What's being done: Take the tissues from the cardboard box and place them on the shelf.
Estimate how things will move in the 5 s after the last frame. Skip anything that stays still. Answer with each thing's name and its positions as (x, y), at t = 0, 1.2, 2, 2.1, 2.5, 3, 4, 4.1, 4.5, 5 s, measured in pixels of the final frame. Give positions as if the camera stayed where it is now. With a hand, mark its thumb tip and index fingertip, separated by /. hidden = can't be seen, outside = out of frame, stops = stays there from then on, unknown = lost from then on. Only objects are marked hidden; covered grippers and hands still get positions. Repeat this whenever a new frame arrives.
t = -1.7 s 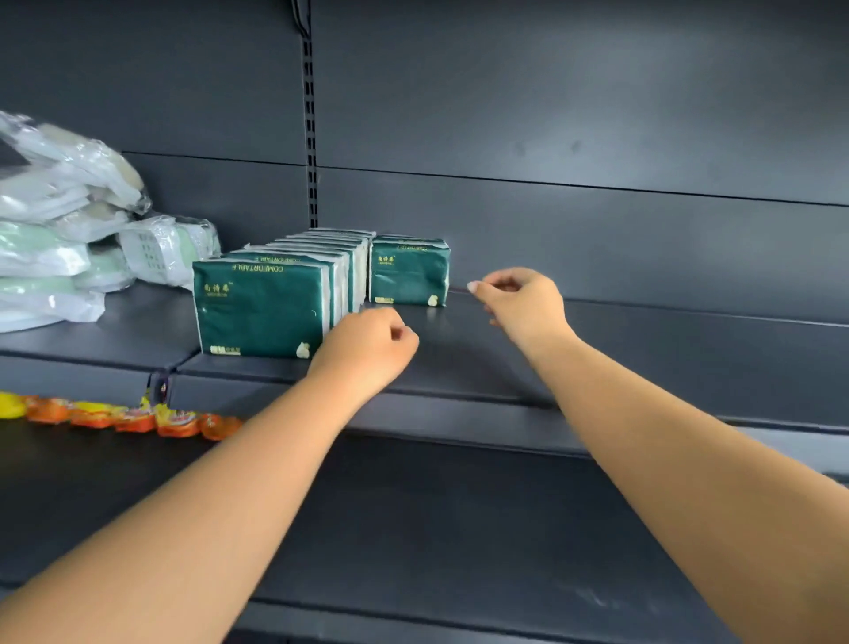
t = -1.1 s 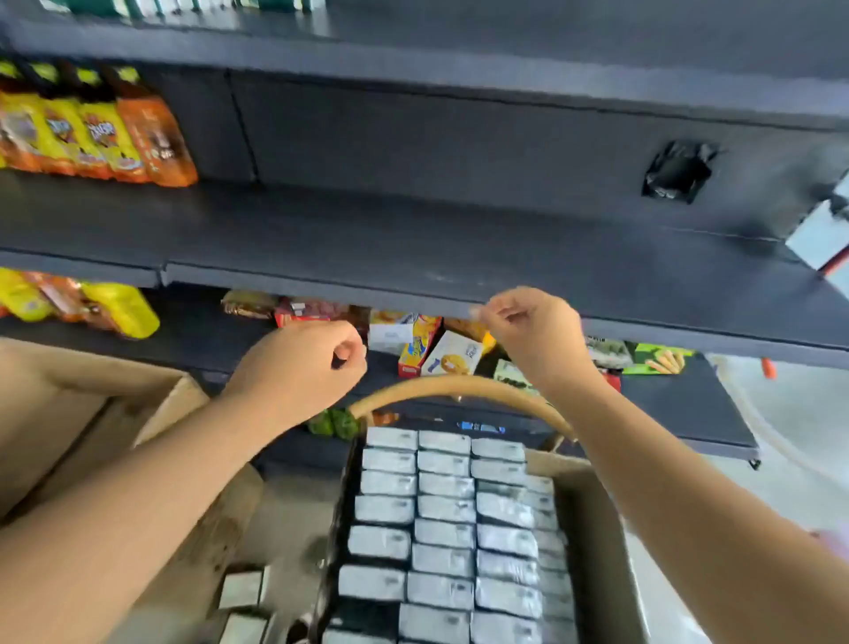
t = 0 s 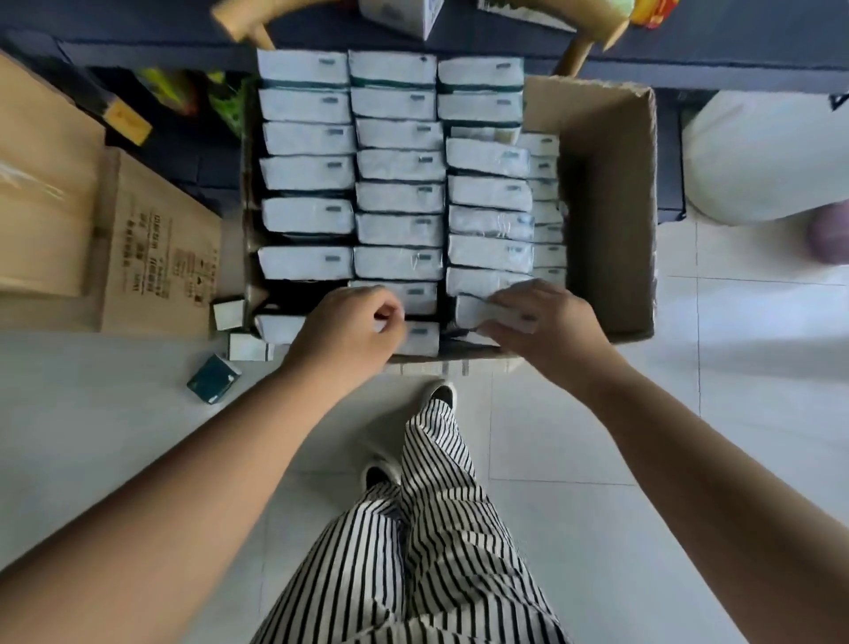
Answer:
green tissue pack: (495, 316) (690, 385) (671, 295) (675, 298) (737, 264) (696, 220) (527, 166) (553, 37) hidden hidden
green tissue pack: (484, 281) (484, 281) (491, 281) (492, 286) (520, 296) (375, 237) (327, 126) (273, 2) hidden hidden
left hand: (397, 303)/(402, 304) (634, 330)/(656, 307) (505, 290)/(486, 249) (505, 288)/(487, 248) (515, 261)/(478, 251) (441, 263)/(386, 237) (327, 94)/(253, 78) outside unknown
right hand: (479, 323)/(488, 301) (738, 373)/(698, 371) (695, 289)/(691, 300) (697, 292)/(691, 303) (819, 240)/(687, 262) (784, 196)/(667, 222) (560, 162)/(545, 155) (591, 40)/(576, 31) unknown

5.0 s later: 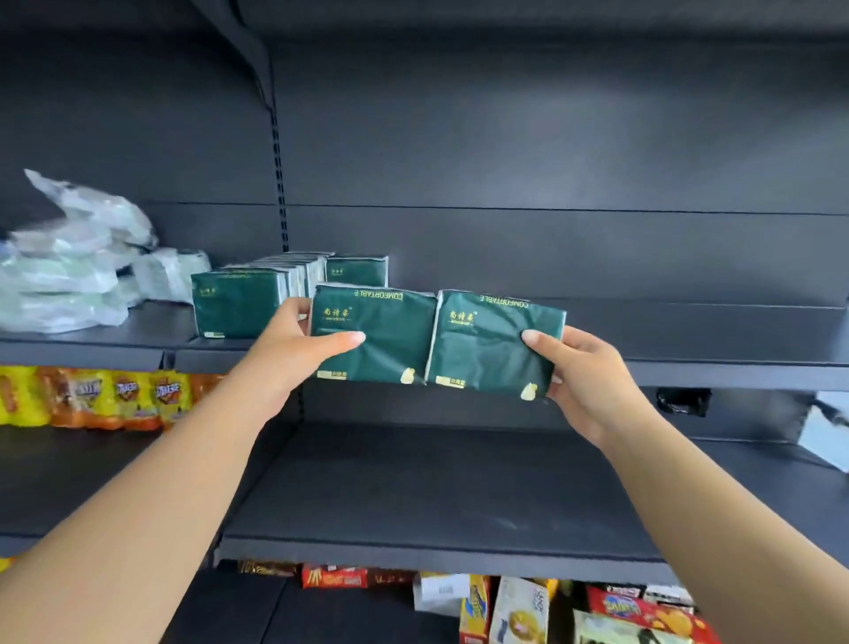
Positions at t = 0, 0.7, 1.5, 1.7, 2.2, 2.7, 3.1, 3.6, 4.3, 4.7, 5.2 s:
green tissue pack: (496, 345) (364, 285) (333, 277) (309, 261) (309, 261) hidden hidden hidden hidden hidden hidden
green tissue pack: (373, 335) (273, 339) (289, 322) (318, 306) (372, 290) (347, 288) (344, 287) (349, 292) hidden hidden hidden
left hand: (370, 332)/(332, 303) (269, 335)/(234, 319) (277, 317)/(250, 297) (313, 303)/(283, 286) (339, 323)/(339, 326) (327, 327)/(314, 353) (326, 326)/(315, 353) (370, 378)/(368, 389) outside outside outside
right hand: (522, 335)/(510, 331) (385, 279)/(397, 287) (368, 249)/(373, 277) (359, 268)/(352, 287) (396, 287)/(403, 275) (366, 278)/(383, 271) (371, 286)/(390, 288) (447, 381)/(456, 370) outside outside outside

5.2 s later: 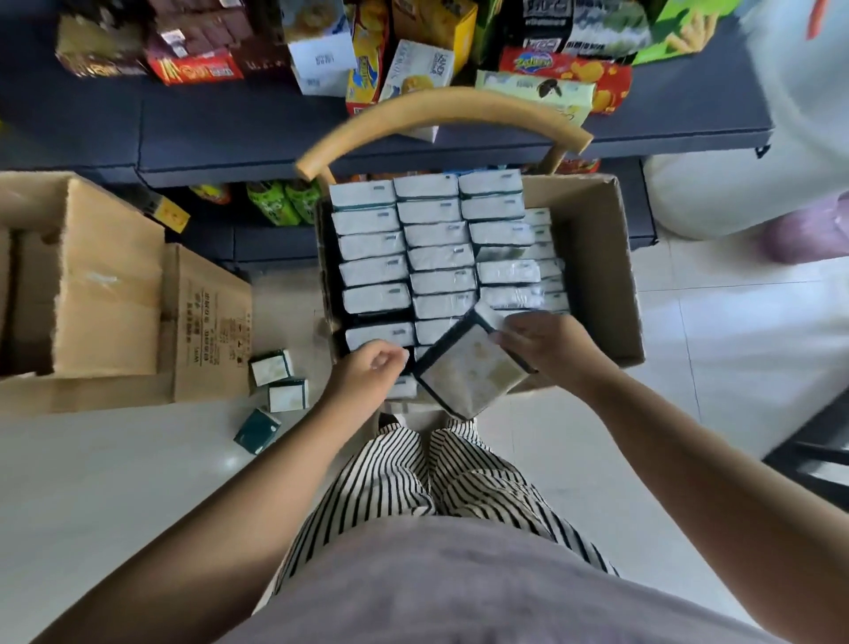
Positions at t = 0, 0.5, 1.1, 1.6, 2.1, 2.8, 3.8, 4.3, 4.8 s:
green tissue pack: (471, 364) (492, 345) (509, 350) (496, 363) (510, 345) (519, 316) (522, 280) outside hidden
green tissue pack: (398, 388) (398, 388) (391, 388) (386, 388) (396, 395) (410, 276) (403, 230) outside hidden
left hand: (406, 347)/(408, 350) (452, 315)/(471, 344) (476, 345)/(451, 307) (382, 394)/(370, 357) (378, 433)/(376, 399) (410, 337)/(398, 323) (389, 215)/(347, 202) outside unknown
right hand: (488, 335)/(514, 357) (521, 357)/(515, 314) (530, 346)/(519, 344) (512, 356)/(512, 359) (526, 338)/(516, 336) (532, 311)/(528, 319) (544, 266)/(538, 261) outside unknown

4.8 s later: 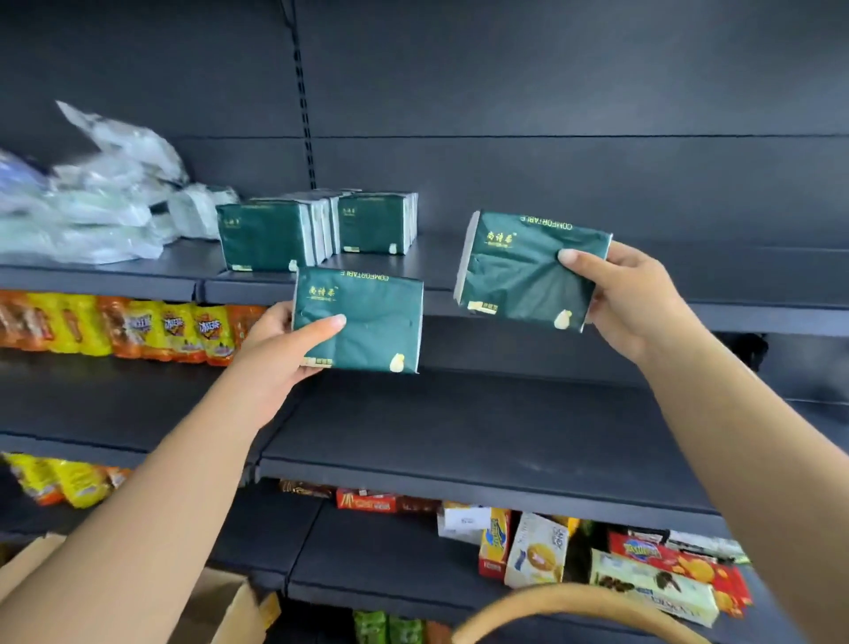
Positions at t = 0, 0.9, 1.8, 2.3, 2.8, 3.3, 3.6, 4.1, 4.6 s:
green tissue pack: (533, 271) (367, 226) (336, 220) hidden hidden hidden hidden hidden hidden
green tissue pack: (358, 320) (264, 277) (380, 202) (349, 227) (346, 227) (388, 248) hidden hidden hidden
left hand: (341, 315)/(336, 295) (255, 281)/(252, 267) (344, 261)/(352, 266) (347, 270)/(349, 282) (346, 267)/(350, 279) (479, 435)/(464, 448) outside outside outside
right hand: (557, 255)/(548, 246) (380, 209)/(395, 207) (422, 212)/(418, 213) (381, 227)/(391, 236) (391, 232)/(407, 246) (539, 389)/(538, 388) outside outside outside

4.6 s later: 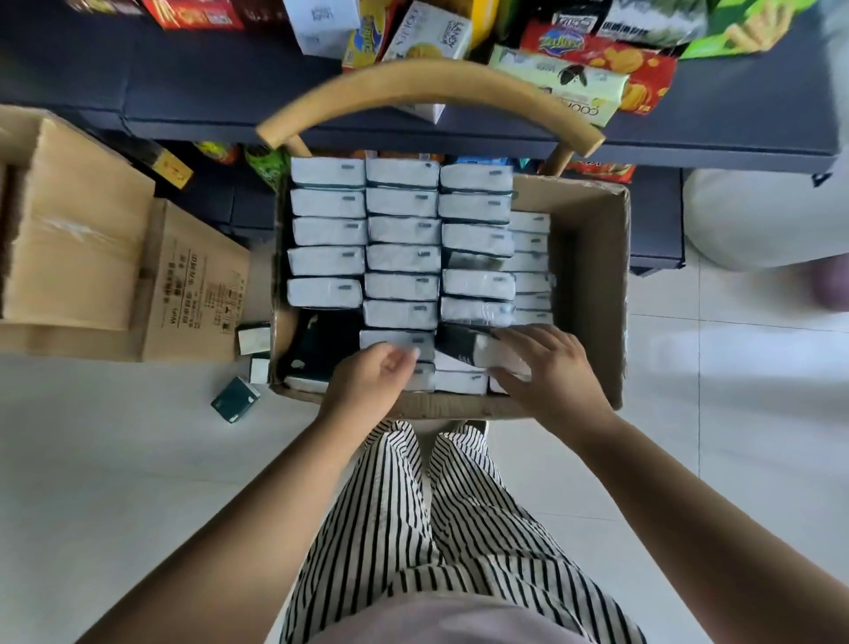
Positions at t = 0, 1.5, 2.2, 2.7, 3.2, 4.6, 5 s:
green tissue pack: (482, 349) (548, 406) (569, 330) (512, 329) (508, 347) hidden hidden
green tissue pack: (414, 377) (397, 381) (393, 327) (390, 268) (399, 274) hidden hidden
left hand: (418, 343)/(407, 348) (396, 380)/(375, 354) (397, 368)/(367, 339) (412, 311)/(390, 300) (392, 255)/(373, 248) unknown
right hand: (493, 374)/(496, 338) (559, 394)/(545, 382) (584, 314)/(568, 306) (530, 322)/(515, 314) (524, 339)/(512, 331) unknown

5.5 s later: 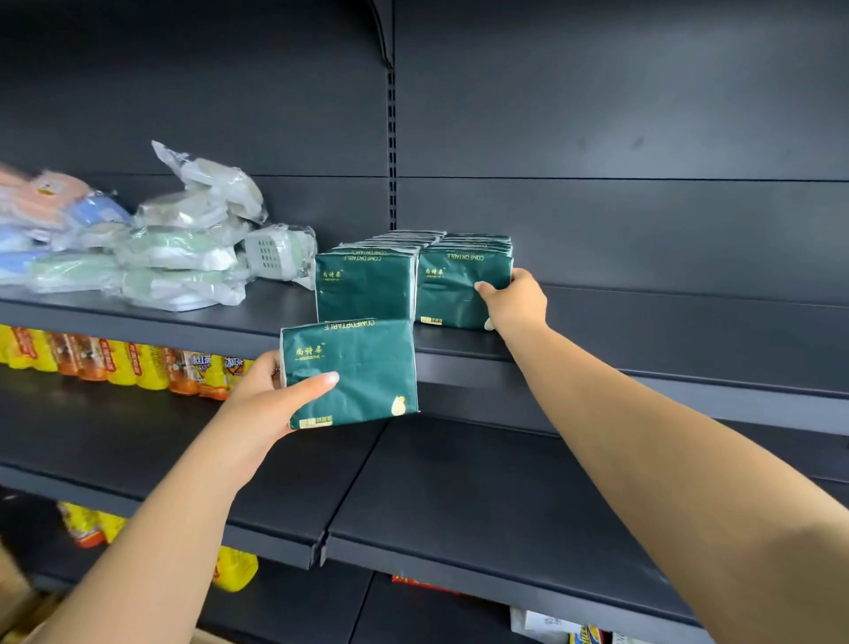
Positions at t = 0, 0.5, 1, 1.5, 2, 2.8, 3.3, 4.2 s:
green tissue pack: (349, 373) (435, 338) (501, 304) (461, 299) (481, 308) hidden hidden hidden
left hand: (334, 377)/(326, 352) (418, 342)/(411, 317) (443, 364)/(423, 352) (443, 364)/(423, 351) (519, 429)/(504, 416) outside outside unknown
right hand: (480, 278)/(495, 279) (465, 314)/(473, 317) (524, 304)/(523, 304) (480, 299)/(498, 315) (594, 424)/(599, 426) outside outside unknown

